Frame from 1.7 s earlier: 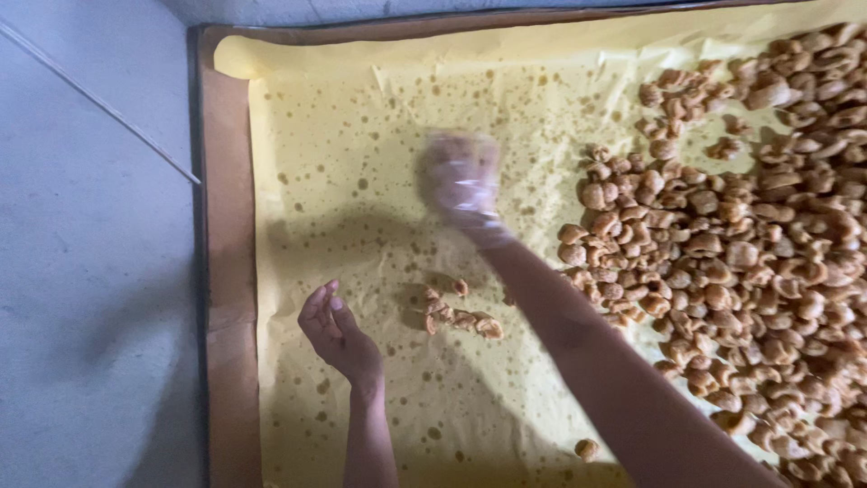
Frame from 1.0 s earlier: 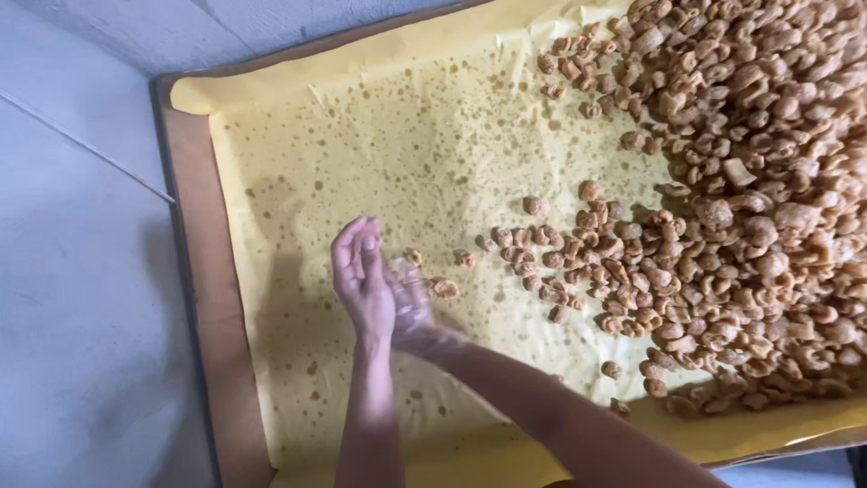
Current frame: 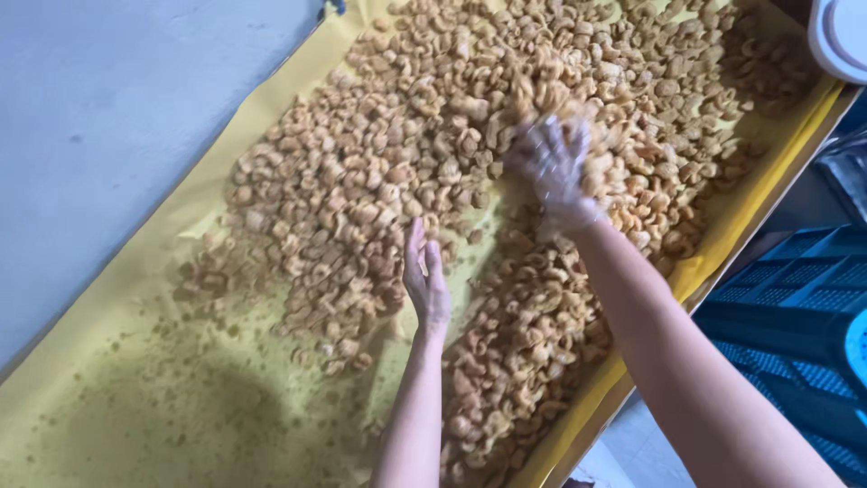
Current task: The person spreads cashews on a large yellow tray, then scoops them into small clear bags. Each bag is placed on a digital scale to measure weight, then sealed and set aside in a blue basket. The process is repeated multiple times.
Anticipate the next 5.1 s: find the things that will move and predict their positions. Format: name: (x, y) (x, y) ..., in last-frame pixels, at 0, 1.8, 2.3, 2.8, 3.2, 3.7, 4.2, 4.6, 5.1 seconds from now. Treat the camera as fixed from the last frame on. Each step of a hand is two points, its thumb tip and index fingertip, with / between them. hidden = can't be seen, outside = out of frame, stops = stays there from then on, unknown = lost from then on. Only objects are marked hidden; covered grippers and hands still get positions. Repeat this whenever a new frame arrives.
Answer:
pile of golden-brown cashews: (501, 190) (502, 232) (491, 248) (464, 249) (385, 263) (392, 252) (512, 154) (508, 170) (408, 180)
left hand: (430, 245)/(416, 222) outside outside outside outside outside (332, 284)/(320, 269) (348, 228)/(336, 216) (230, 351)/(219, 335)
right hand: (524, 193)/(507, 162) (456, 469)/(447, 469) (421, 416)/(408, 415) (420, 317)/(414, 301) (256, 487)/(231, 462) (299, 350)/(272, 341) (413, 178)/(397, 165) (523, 50)/(509, 33) (270, 282)/(249, 258)

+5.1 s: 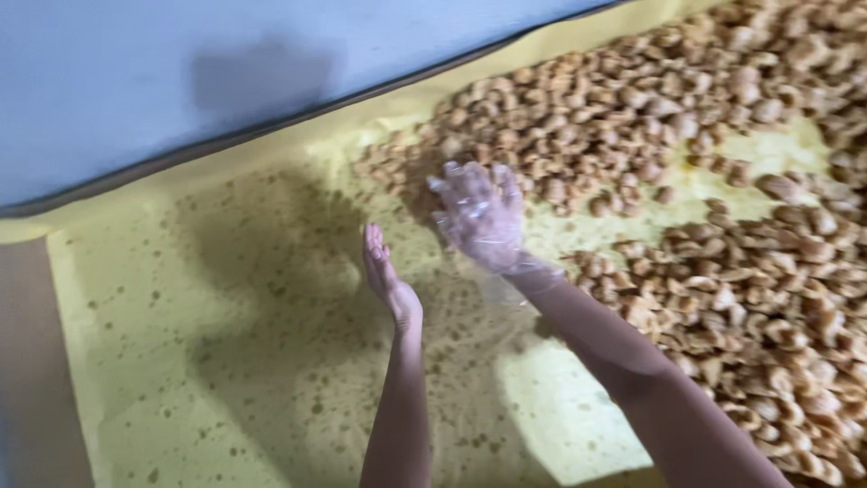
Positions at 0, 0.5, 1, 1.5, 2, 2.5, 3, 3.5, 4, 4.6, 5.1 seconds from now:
pile of golden-brown cashews: (691, 217) (619, 211) (769, 227) (765, 281) (805, 243) (699, 272) (848, 242) (853, 247) (851, 213) outside (843, 213)
left hand: (375, 250)/(368, 226) (333, 222)/(333, 202) (496, 150)/(488, 133) (647, 88)/(627, 68) (463, 195)/(454, 173) (390, 251)/(384, 231) (618, 176)/(604, 156) (679, 142)/(664, 120) (513, 159)/(496, 142) (569, 135)/(547, 122) (520, 155)/(501, 141)
right hand: (448, 213)/(449, 180) (391, 171)/(377, 146) (632, 83)/(633, 66) (790, 109)/(844, 46) (539, 197)/(547, 163) (457, 224)/(456, 197) (765, 157)/(760, 135) outside (514, 182)/(516, 167) (843, 7)/outside (519, 120)/(503, 96)

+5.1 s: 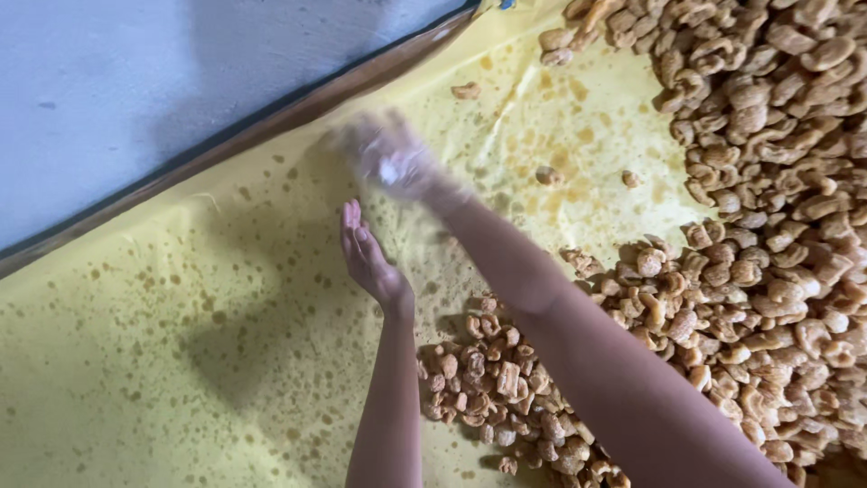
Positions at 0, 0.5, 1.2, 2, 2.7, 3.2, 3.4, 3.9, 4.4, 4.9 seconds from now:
pile of golden-brown cashews: (718, 271) (753, 306) (712, 375) (769, 273) (743, 340) (772, 333) (787, 348) (790, 339) (815, 355) (829, 271)
left hand: (356, 227)/(345, 200) (414, 215)/(401, 184) (385, 411)/(381, 371) (609, 319)/(585, 278) (480, 431)/(462, 387) (506, 435)/(488, 392) (547, 416)/(529, 374) (505, 436)/(485, 393) (402, 425)/(381, 387) (450, 354)/(429, 327)
right hand: (380, 154)/(351, 131) (753, 61)/(800, 21) (424, 408)/(416, 376) (772, 281)/(776, 261) (519, 478)/(506, 447) (725, 420)/(688, 362) (743, 421)/(715, 369) (633, 482)/(623, 445) (487, 389)/(490, 359) (611, 233)/(600, 199)

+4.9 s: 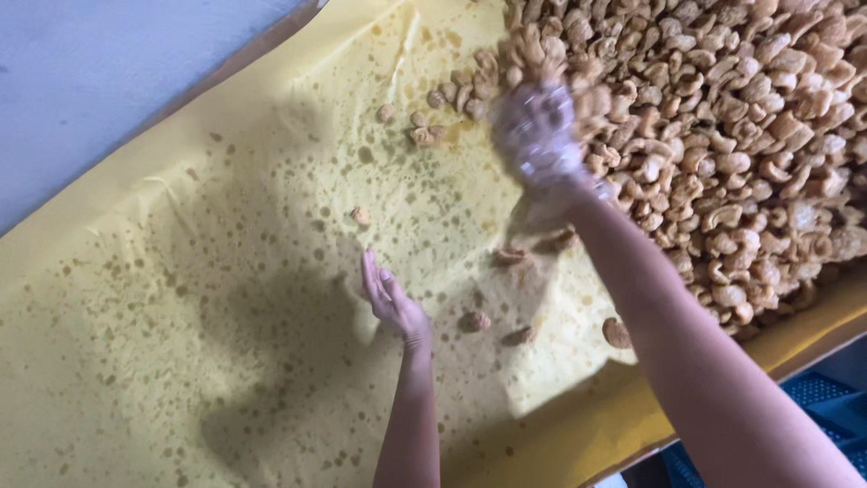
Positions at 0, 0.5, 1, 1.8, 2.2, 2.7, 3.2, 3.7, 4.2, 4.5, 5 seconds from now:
pile of golden-brown cashews: (691, 142) (687, 132) (672, 141) (699, 164) (691, 142) (633, 86) stops
left hand: (383, 272)/(364, 255) (360, 246)/(340, 232) (355, 242)/(336, 225) (397, 265)/(379, 240) (477, 266)/(458, 236) (610, 371)/(550, 286) outside outside outside outside outside
right hand: (506, 148)/(488, 117) (463, 88)/(444, 67) (477, 89)/(470, 53) (529, 243)/(496, 241) (705, 185)/(724, 145) (784, 408)/(759, 354) outside outside outside outside outside

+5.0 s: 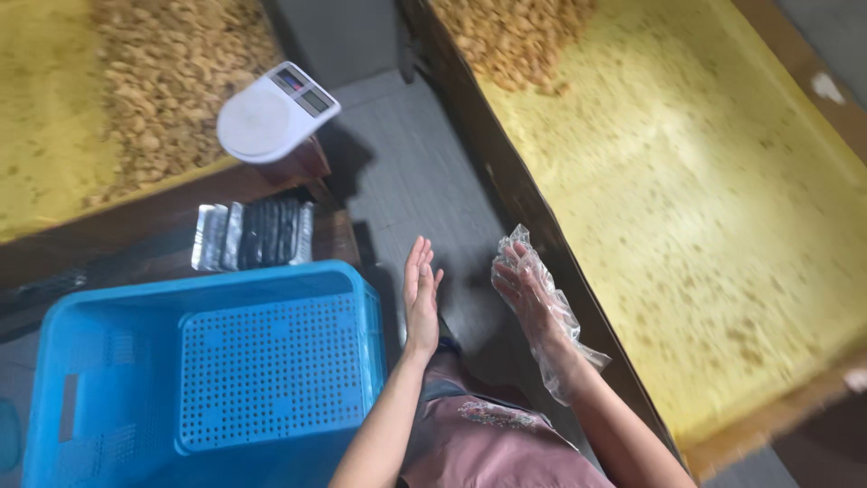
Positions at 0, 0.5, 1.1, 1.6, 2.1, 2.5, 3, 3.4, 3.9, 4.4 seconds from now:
clear and silver pouch: hidden hidden hidden hidden hidden hidden hidden (298, 269) (299, 265) (279, 239)
left hand: (420, 267)/(420, 240) (330, 138)/(326, 134) (309, 26)/(319, 36) outside/(234, 0) (268, 110)/(260, 138) (312, 167)/(316, 189) (328, 186)/(330, 197) (332, 265)/(327, 262) (324, 278)/(318, 283) (305, 249)/(306, 257)
right hand: (528, 270)/(517, 246) (366, 106)/(369, 79) outside/(221, 17) (225, 83)/(199, 84) (276, 89)/(237, 104) (312, 119)/(246, 115) (299, 110)/(230, 102) (236, 99)/(218, 118) (231, 106)/(214, 118) (223, 130)/(202, 141)

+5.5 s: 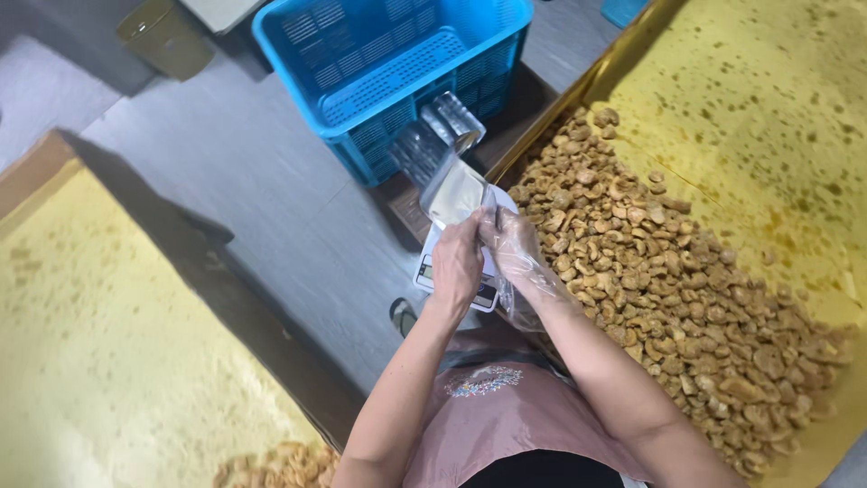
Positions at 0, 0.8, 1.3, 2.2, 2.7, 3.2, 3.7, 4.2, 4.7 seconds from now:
clear and silver pouch: (457, 192) outside outside outside outside outside outside outside outside
left hand: (473, 232)/(479, 209) (312, 480)/outside outside outside outside outside outside outside outside
right hand: (476, 217)/(478, 220) (283, 487)/(296, 486) outside outside outside outside outside outside outside

